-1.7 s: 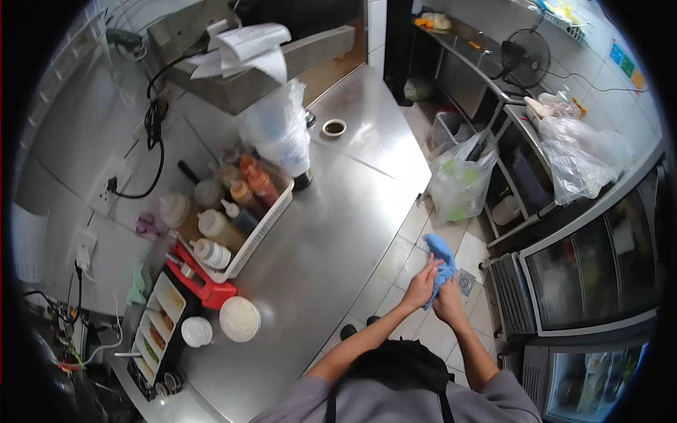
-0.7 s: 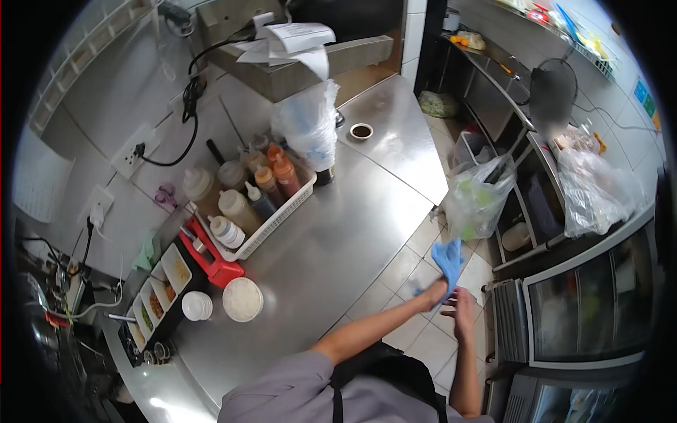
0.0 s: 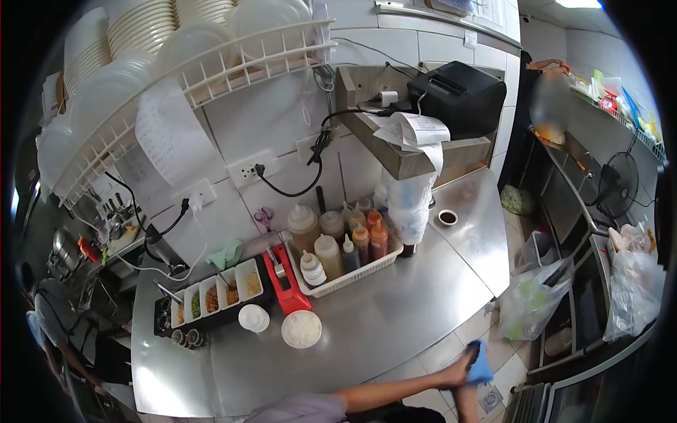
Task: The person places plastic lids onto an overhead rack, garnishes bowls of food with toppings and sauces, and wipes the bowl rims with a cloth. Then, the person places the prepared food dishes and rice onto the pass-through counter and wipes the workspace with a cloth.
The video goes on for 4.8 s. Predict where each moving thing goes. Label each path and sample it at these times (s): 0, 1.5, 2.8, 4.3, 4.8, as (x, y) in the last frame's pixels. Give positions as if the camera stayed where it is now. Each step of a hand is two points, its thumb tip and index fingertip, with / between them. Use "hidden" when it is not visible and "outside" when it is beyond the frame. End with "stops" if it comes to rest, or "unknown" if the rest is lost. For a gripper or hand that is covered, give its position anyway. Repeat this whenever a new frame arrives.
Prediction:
blue cloth: (479, 363) (390, 317) hidden (389, 319) (389, 319)
clear plastic bag of lids: hidden hidden (454, 293) (239, 402) (216, 375)
left hand: (476, 363)/(478, 345) (131, 91)/(131, 76) (510, 271)/(502, 249) (201, 402)/(199, 399) (151, 352)/(148, 348)
right hand: (465, 356)/(476, 345) (382, 328)/(385, 314) (451, 296)/(452, 292) (221, 386)/(222, 384) (180, 347)/(181, 347)

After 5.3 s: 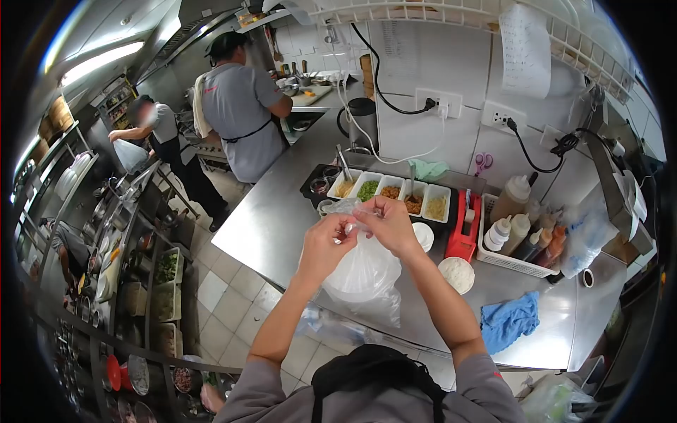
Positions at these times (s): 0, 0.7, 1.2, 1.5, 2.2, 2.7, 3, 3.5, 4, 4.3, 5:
clear plastic bag of lids: (362, 266) (368, 263) (339, 266) (328, 261) (322, 259) (304, 262) (298, 271) (303, 267) (284, 289) (285, 292) (295, 265)
left hand: (354, 232)/(352, 221) (337, 257)/(335, 252) (328, 210)/(325, 211) (313, 196)/(309, 202) (293, 209)/(293, 202) (284, 253)/(268, 229) (269, 218)/(268, 214) (246, 141)/(249, 151) (241, 163)/(249, 169) (255, 170)/(266, 177) (235, 146)/(252, 152)
right hand: (358, 212)/(361, 213) (378, 154)/(377, 155) (350, 220)/(363, 168) (337, 232)/(347, 208) (321, 214)/(326, 203) (351, 185)/(353, 181) (324, 181)/(325, 184) (295, 135)/(299, 135) (297, 242)/(307, 246) (299, 245)/(296, 244) (318, 243)/(312, 223)

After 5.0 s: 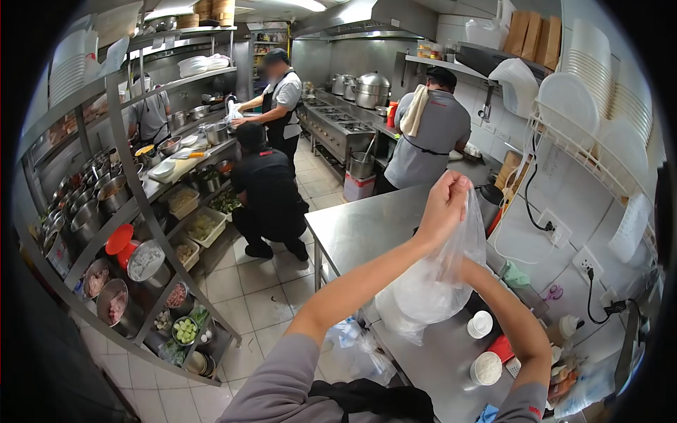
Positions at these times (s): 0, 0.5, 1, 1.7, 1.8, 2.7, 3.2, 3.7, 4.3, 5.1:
clear plastic bag of lids: (427, 288) (427, 290) (423, 292) (428, 299) (440, 315) stops
stack of translucent plastic lids: hidden (425, 290) (434, 287) (520, 257) (519, 241) (488, 220) (500, 213) (497, 223) (522, 280) (510, 339)
left hand: (465, 178)/(469, 190) (405, 259)/(390, 230) (422, 326)/(402, 276) (412, 287)/(408, 268) (396, 265)/(398, 248) (475, 234)/(444, 184) (486, 220)/(470, 179) (457, 216)/(462, 199) (458, 256)/(449, 227) (497, 348)/(510, 340)
right hand: (428, 281)/(429, 263) (422, 281)/(423, 259) (427, 286)/(427, 266) (542, 272)/(563, 238) (546, 264)/(565, 244) (516, 235)/(520, 216) (516, 237)/(524, 212) (519, 241)/(522, 219) (531, 286)/(533, 274) (534, 356)/(539, 317)

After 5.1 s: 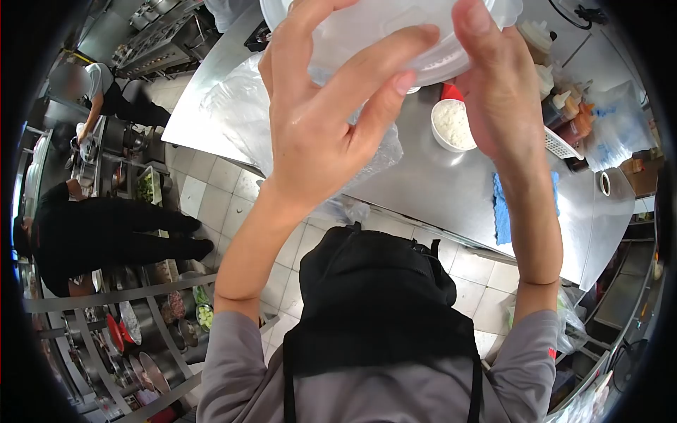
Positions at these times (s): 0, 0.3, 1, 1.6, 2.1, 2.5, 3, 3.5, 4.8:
stack of translucent plastic lids: (391, 32) (398, 27) outside hidden hidden hidden hidden hidden hidden
left hand: (397, 77)/(409, 39) (410, 83)/(429, 45) outside unknown
right hand: (518, 1)/outside (443, 15)/(422, 19) outside unknown

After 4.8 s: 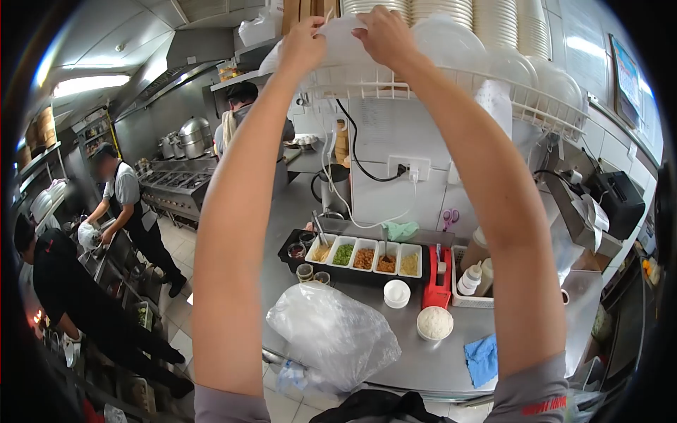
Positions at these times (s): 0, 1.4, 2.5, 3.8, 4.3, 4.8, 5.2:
clear plastic bag of lids: (331, 333) (331, 333) (331, 333) (317, 349) outside hidden hidden
stack of translucent plastic lids: (354, 51) (419, 22) (395, 64) hidden hidden hidden hidden
stack of translucent plastic lids: (301, 61) (312, 32) (323, 53) hidden hidden hidden hidden
left hand: (319, 35)/(321, 21) (267, 15)/(279, 23) (344, 59)/(317, 21) (338, 405)/(349, 393) outside unknown
right hand: (360, 31)/(358, 16) outside (435, 53)/(452, 8) outside/(281, 407) outside unknown

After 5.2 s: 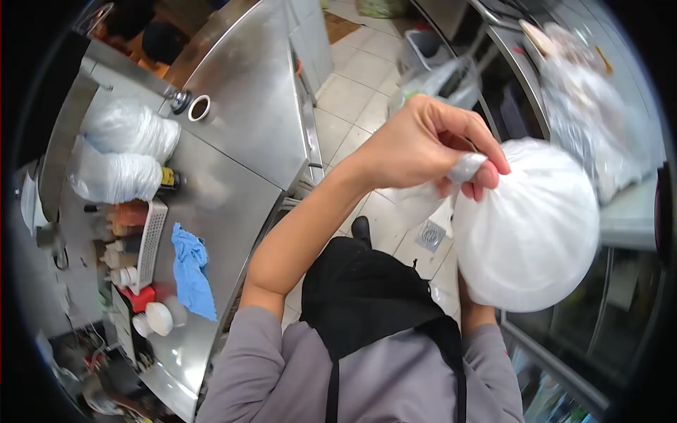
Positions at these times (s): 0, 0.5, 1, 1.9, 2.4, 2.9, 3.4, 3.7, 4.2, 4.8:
clear plastic bag of lids: (524, 224) (390, 82) (374, 123) (357, 138) (351, 146) (349, 165) (358, 131) (358, 128) (360, 122) (344, 121)
left hand: (489, 180)/(494, 169) (429, 81)/(429, 80) (356, 108)/(355, 109) (342, 132)/(343, 132) (339, 140)/(341, 138) (347, 161)/(345, 159) (352, 144)/(355, 150) (341, 141)/(348, 147) (346, 134)/(351, 136) (352, 146)/(334, 138)
right hand: (456, 168)/(431, 184) (451, 88)/(443, 83) (401, 221)/(382, 211) (390, 234)/(368, 227) (373, 211)/(363, 202) (353, 161)/(353, 157) (358, 135)/(355, 129) (360, 134)/(354, 130) (360, 137)/(359, 134) (341, 133)/(344, 135)

